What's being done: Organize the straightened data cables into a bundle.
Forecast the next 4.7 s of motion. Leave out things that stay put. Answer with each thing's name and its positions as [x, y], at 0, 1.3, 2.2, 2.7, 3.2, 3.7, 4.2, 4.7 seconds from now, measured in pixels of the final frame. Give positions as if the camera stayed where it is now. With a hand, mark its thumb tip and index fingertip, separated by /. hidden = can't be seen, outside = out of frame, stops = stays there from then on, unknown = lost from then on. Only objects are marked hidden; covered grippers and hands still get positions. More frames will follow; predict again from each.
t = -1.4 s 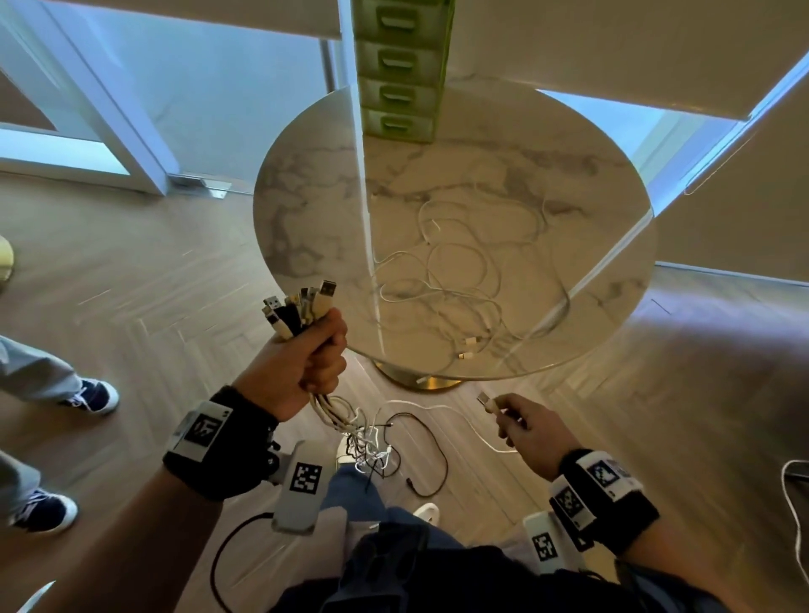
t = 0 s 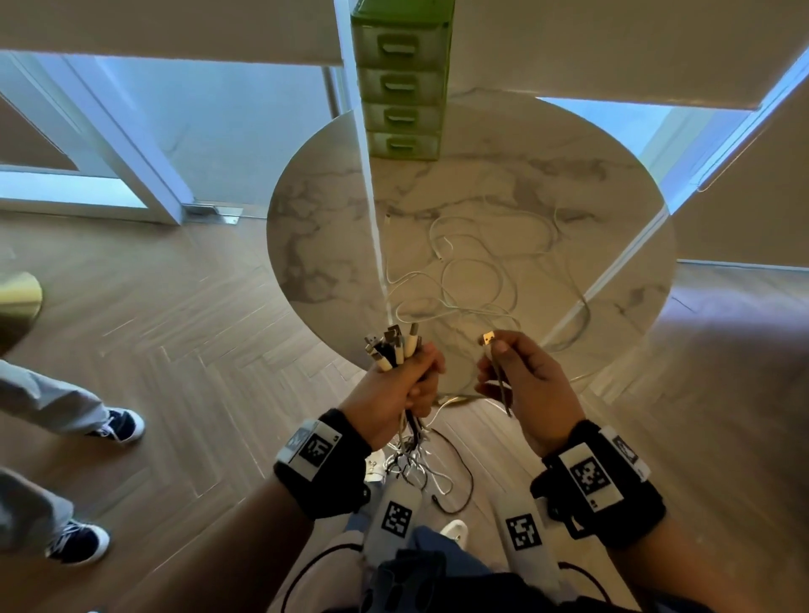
bundle of black and white data cables: [407, 407] [422, 413] [415, 422] [391, 416] [303, 428] [353, 409] [397, 382] [382, 414]
left hand: [434, 343]/[437, 371] [482, 407]/[464, 404] [450, 370]/[452, 374] [418, 346]/[411, 377] [307, 327]/[311, 350] [393, 314]/[381, 338] [434, 295]/[413, 328] [426, 387]/[394, 415]
right hand: [492, 346]/[476, 347] [435, 339]/[412, 321] [446, 347]/[437, 349] [468, 327]/[445, 343] [469, 436]/[471, 409] [436, 411]/[431, 391] [382, 414]/[385, 424] [470, 391]/[465, 355]

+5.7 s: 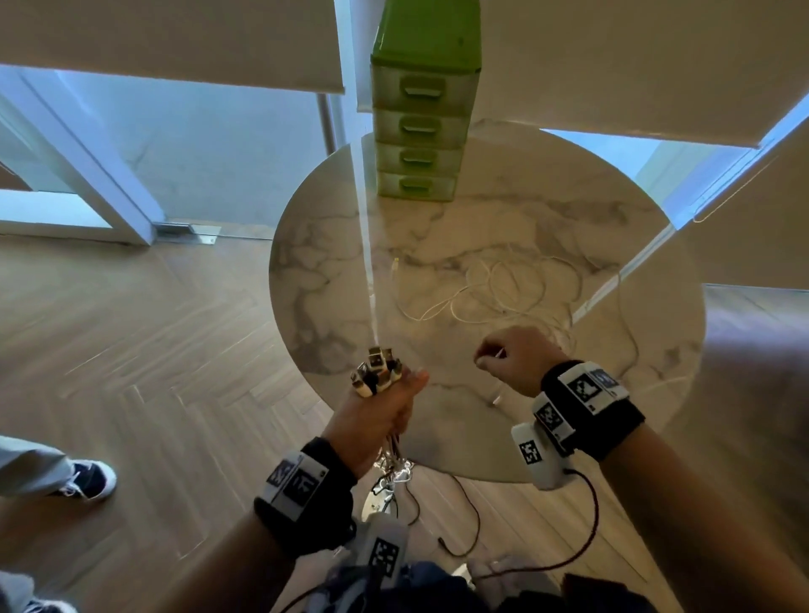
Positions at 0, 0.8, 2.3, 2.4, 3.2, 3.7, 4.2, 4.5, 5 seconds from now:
bundle of black and white data cables: [386, 423] [368, 392] [484, 466] [486, 460] [453, 452] [476, 452] [484, 444] [488, 420] [504, 467]
white data cable: [465, 301] [476, 316] [513, 419] [515, 420] [496, 375] [498, 385] [522, 420] [517, 452] [536, 416]
left hand: [426, 372]/[403, 395] [395, 343]/[380, 360] [517, 397]/[527, 413] [521, 395]/[527, 403] [489, 414]/[497, 414] [508, 444]/[514, 437] [522, 410]/[528, 407] [517, 368]/[523, 369] [538, 434]/[544, 440]
right hand: [479, 356]/[476, 353] [431, 339]/[429, 337] [539, 470]/[508, 463] [543, 484]/[513, 473] [537, 380]/[542, 372] [512, 398]/[545, 392] [530, 434]/[522, 438] [541, 522]/[526, 523] [550, 412]/[548, 431]

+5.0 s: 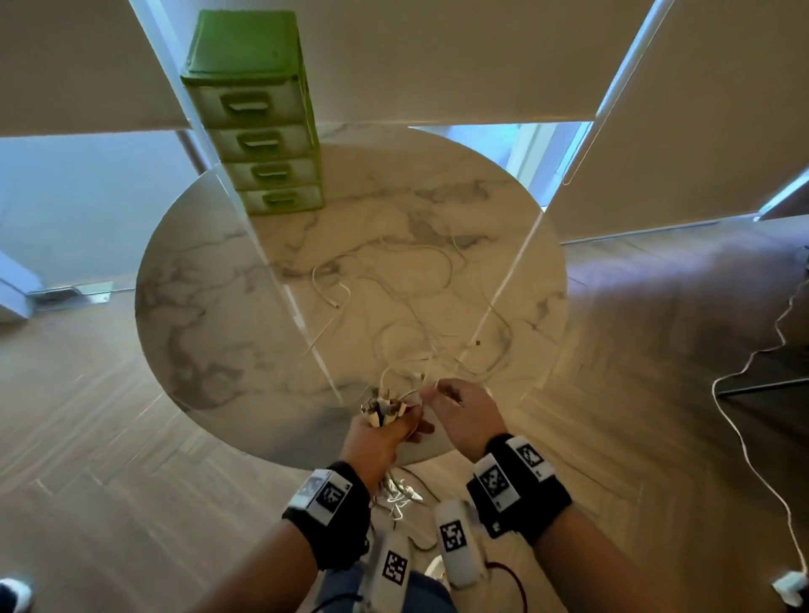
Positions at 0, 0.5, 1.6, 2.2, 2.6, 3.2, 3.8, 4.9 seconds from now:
bundle of black and white data cables: [389, 449] [388, 458] [398, 448] [377, 466] [371, 497] [368, 520] [352, 472] [320, 499]
white data cable: [415, 392] [420, 411] [431, 437] [444, 479] [443, 537] hidden hidden hidden
white data cable: [373, 297] [373, 297] [373, 297] [373, 297] [373, 297] [373, 297] [373, 297] [393, 309]
left hand: [416, 408]/[423, 412] [414, 417]/[415, 437] [426, 392]/[434, 389] [387, 393]/[384, 420] [406, 440]/[395, 460] [405, 485]/[406, 481] [392, 444]/[383, 453] [343, 447]/[344, 501]
right hand: [421, 385]/[422, 403] [434, 406]/[435, 420] [444, 452]/[440, 415] [463, 519]/[450, 513] [407, 437]/[400, 420] [354, 498]/[350, 414] [353, 482]/[340, 492] [410, 394]/[406, 395]

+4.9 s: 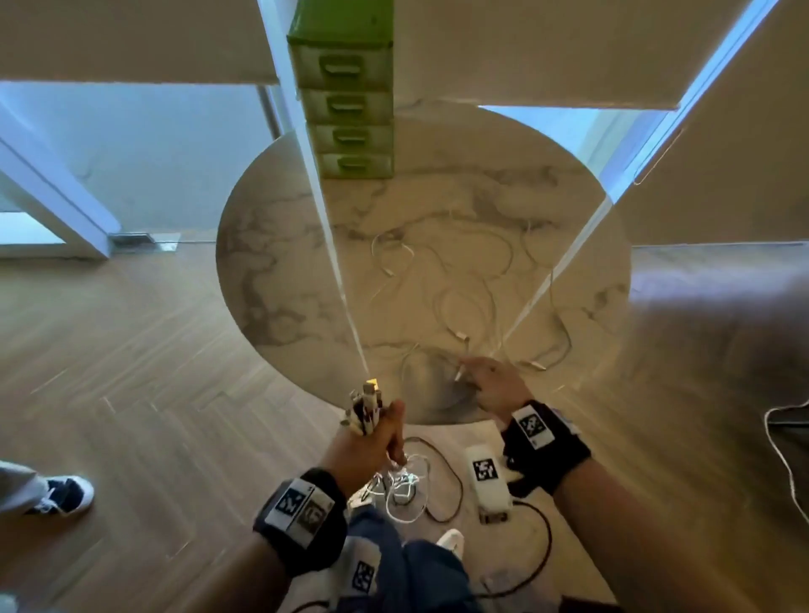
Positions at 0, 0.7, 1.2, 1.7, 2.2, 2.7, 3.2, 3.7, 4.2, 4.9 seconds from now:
bundle of black and white data cables: [375, 442] [395, 432] [422, 425] [420, 449] [401, 447] [413, 414] [436, 394] [443, 396] [445, 381] [431, 390]
white data cable: [445, 291] [467, 343] [486, 359] [459, 329] [456, 325] [459, 328] [460, 399] [478, 374] [483, 416] [486, 438]
left hand: [399, 400]/[398, 447] [418, 379]/[415, 403] [448, 367]/[466, 378] [438, 394]/[432, 425] [427, 389]/[409, 423] [439, 359]/[451, 378] [459, 340]/[472, 350] [470, 350]/[480, 355] [467, 333]/[478, 331] [450, 335]/[463, 349]
right hand: [462, 367]/[457, 368] [489, 405]/[473, 399] [498, 439]/[491, 425] [465, 435]/[464, 439] [477, 349]/[470, 361] [481, 377]/[479, 371] [500, 421]/[490, 420] [494, 379]/[489, 379] [496, 467]/[492, 462] [490, 488]/[480, 490]

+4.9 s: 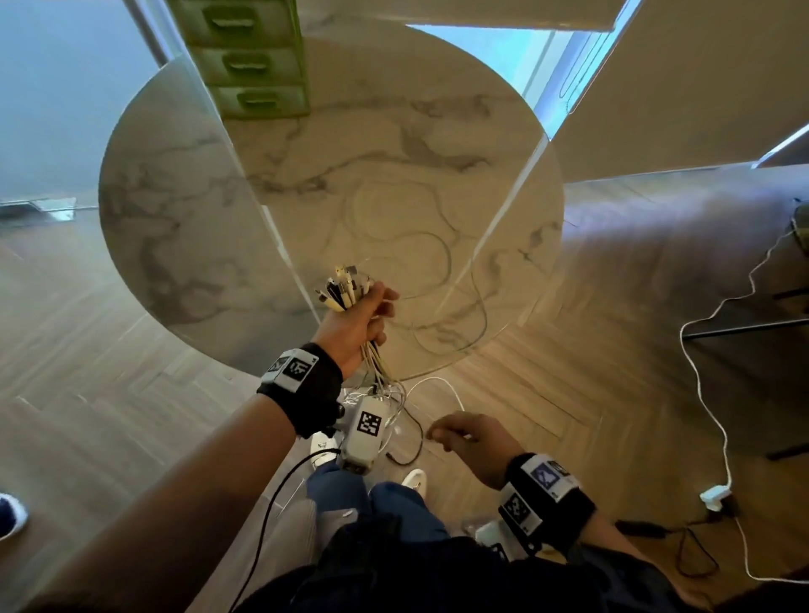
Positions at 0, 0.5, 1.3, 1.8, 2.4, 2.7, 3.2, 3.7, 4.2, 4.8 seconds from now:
bundle of black and white data cables: [367, 344] [388, 424] [327, 452] [303, 405] [368, 441] [346, 458] [345, 438] [386, 426] [338, 450] [357, 423]
long thin white data cable: [427, 246] [427, 246] [402, 254] [374, 273] [395, 312] [404, 317] [424, 341] [428, 402] [452, 465] hidden
left hand: [381, 285]/[396, 298] [401, 422]/[406, 400] [351, 424]/[334, 455] [337, 373]/[317, 399] [402, 440]/[388, 437] [372, 415]/[364, 447] [369, 387]/[375, 402] [420, 369]/[421, 370] [363, 407]/[353, 421] [396, 383]/[373, 404]
right hand: [434, 430]/[426, 433] [356, 411]/[356, 367] [367, 335]/[355, 307] [388, 400]/[385, 401] [444, 360]/[443, 341] [427, 350]/[428, 324] [457, 406]/[442, 393] [457, 462]/[446, 469] [479, 469]/[471, 467] [400, 478]/[382, 435]

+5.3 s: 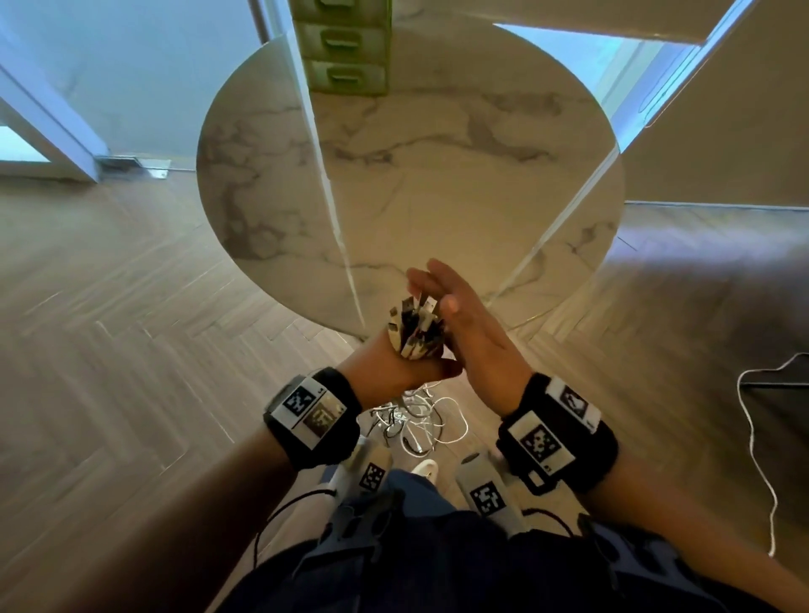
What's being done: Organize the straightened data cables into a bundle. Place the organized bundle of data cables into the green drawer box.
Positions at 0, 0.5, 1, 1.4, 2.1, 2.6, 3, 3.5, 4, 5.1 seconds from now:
bundle of black and white data cables: [412, 360] [392, 378] [405, 326] [404, 322] [442, 381] [404, 311] [408, 277] [377, 310] [314, 325] [368, 357]
left hand: [454, 363]/[459, 348] [421, 366]/[424, 361] [468, 310]/[444, 303] [410, 239]/[406, 283] [443, 393]/[430, 387] [432, 290]/[416, 308] [430, 241]/[396, 255] [399, 299]/[384, 309] [326, 298]/[313, 309] [393, 342]/[378, 356]
right hand: [429, 298]/[424, 260] [392, 324]/[373, 307] [398, 341]/[396, 357] [412, 386]/[417, 389] [437, 377]/[433, 365] [443, 423]/[441, 403] [447, 449]/[467, 398] [417, 416]/[456, 436] [479, 461]/[504, 463] [392, 372]/[391, 374]

